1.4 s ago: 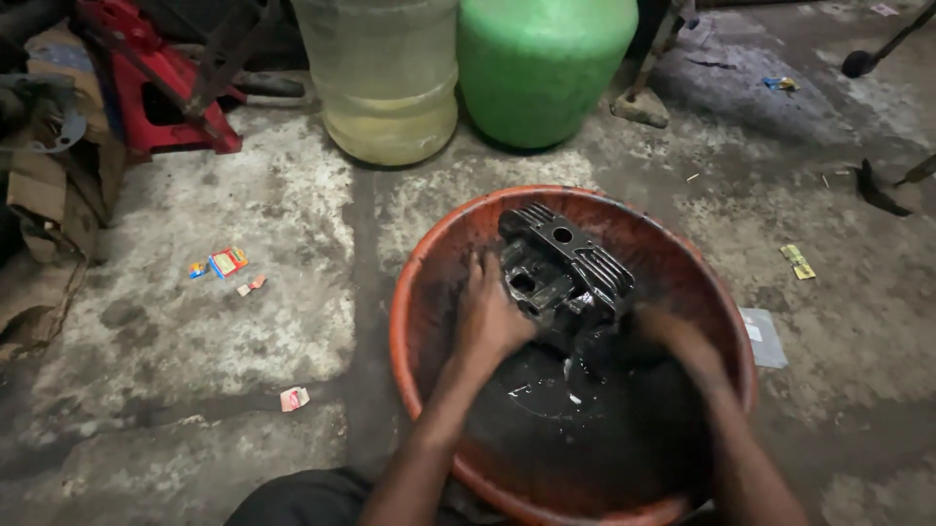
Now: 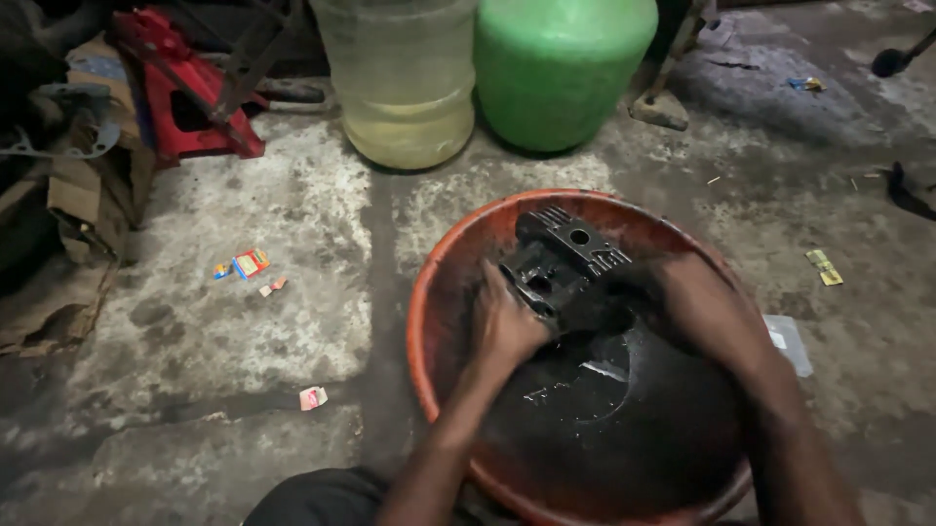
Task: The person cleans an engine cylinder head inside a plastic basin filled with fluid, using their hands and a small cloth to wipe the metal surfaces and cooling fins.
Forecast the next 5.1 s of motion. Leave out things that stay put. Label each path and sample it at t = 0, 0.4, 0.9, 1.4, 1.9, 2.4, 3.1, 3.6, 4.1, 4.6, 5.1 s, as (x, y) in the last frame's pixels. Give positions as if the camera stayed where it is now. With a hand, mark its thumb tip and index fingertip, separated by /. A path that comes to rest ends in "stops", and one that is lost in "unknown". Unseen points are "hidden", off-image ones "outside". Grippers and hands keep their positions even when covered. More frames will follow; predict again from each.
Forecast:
dark cleaning cloth: (638, 292) (594, 281) (587, 281) (582, 276) (597, 277) (692, 316) (656, 343) (600, 276) (591, 276) (572, 282) (586, 288)
left hand: (569, 306)/(489, 252) (576, 305)/(503, 247) (569, 298)/(505, 248) (565, 295)/(510, 243) (557, 301)/(505, 251) (570, 307)/(505, 249) (569, 309)/(513, 256) (569, 313)/(510, 253) (573, 306)/(516, 249) (571, 310)/(512, 248) (563, 302)/(504, 249)
right hand: (638, 298)/(607, 273) (603, 306)/(579, 269) (587, 293)/(578, 251) (575, 286)/(572, 250) (578, 287)/(567, 253) (687, 303)/(700, 290) (658, 348)/(664, 340) (584, 272)/(595, 248) (579, 285)/(570, 250) (577, 297)/(556, 256) (572, 303)/(567, 272)

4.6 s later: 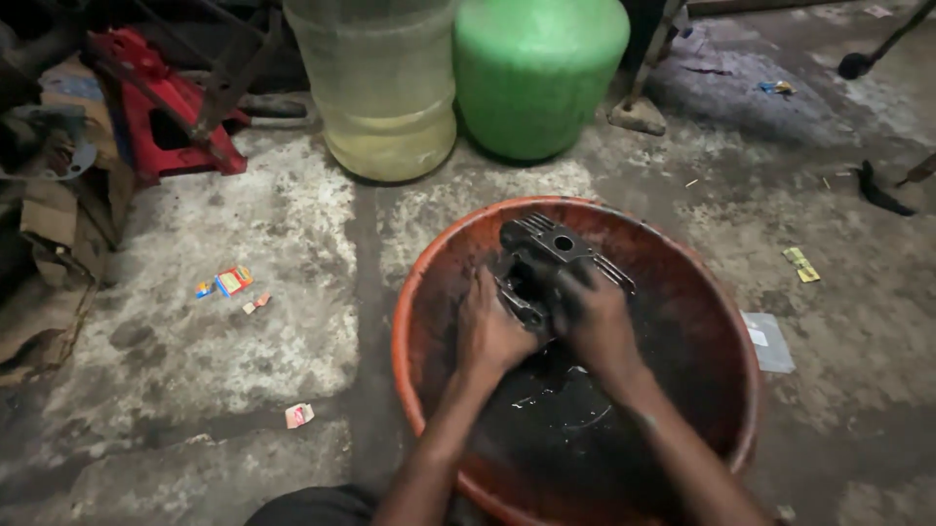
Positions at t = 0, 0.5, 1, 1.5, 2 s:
dark cleaning cloth: (556, 289) (570, 295) (603, 283) (630, 357) (623, 372)
right hand: (561, 304)/(539, 264) (556, 310)/(550, 280) (587, 282)/(586, 253) (646, 354)/(650, 340) (614, 381)/(616, 364)

